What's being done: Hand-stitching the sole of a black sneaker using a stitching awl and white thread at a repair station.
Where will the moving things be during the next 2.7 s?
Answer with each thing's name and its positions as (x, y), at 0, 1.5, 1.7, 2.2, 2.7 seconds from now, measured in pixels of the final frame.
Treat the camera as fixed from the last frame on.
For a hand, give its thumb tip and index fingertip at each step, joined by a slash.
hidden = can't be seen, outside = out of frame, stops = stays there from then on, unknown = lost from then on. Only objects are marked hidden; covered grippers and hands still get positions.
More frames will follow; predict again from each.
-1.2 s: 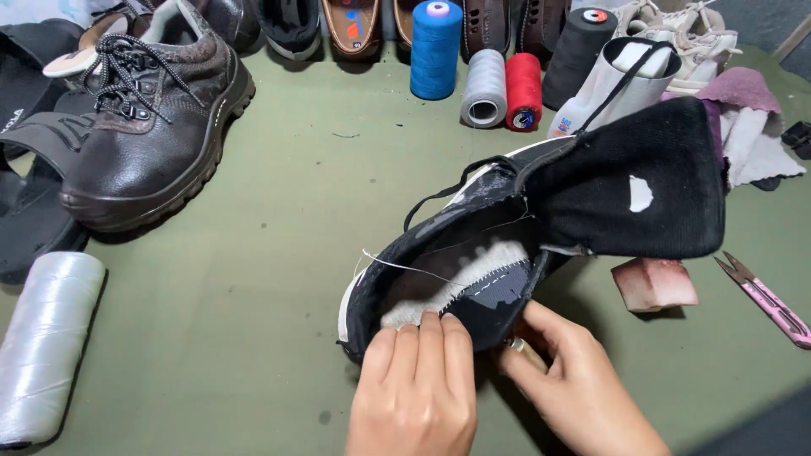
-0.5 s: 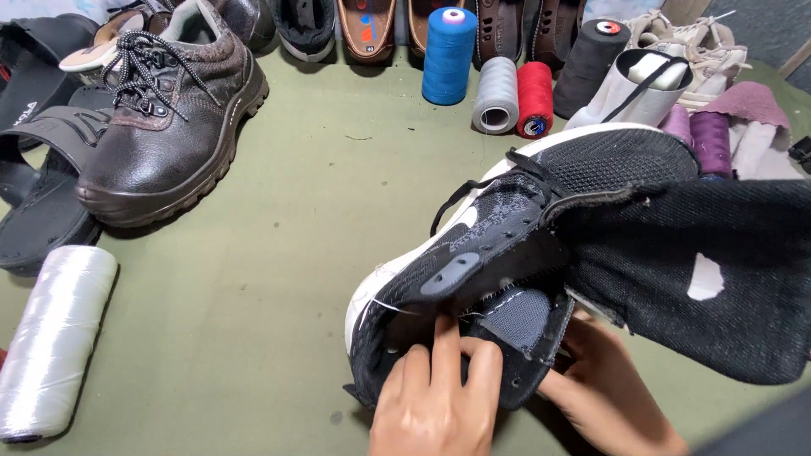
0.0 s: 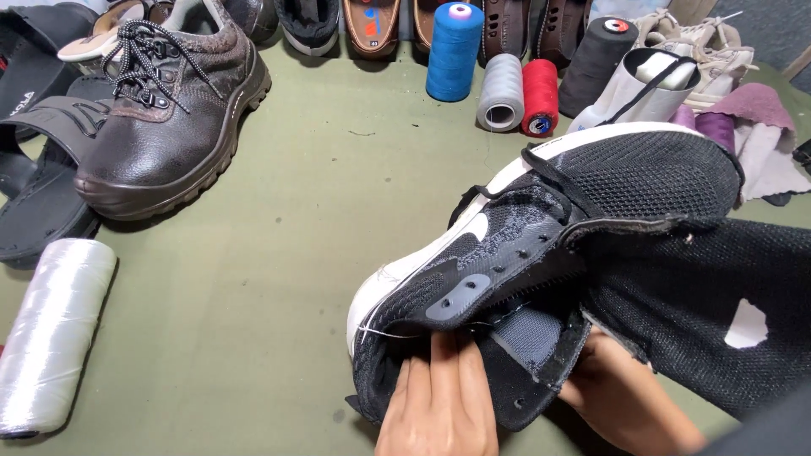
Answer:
black sneaker with white sole: (539, 253) (524, 244) (525, 245) (520, 242) (524, 247)
strand of white thread: (387, 334) (402, 323) stops
left hand: (462, 360)/(456, 326) (471, 343)/(473, 322) (470, 342)/(473, 322) (467, 334)/(471, 323) (469, 340)/(475, 325)
right hand: (527, 383)/(514, 357) (521, 338)/(509, 323) (521, 343)/(509, 330) (514, 348)/(505, 318) (508, 357)/(515, 367)

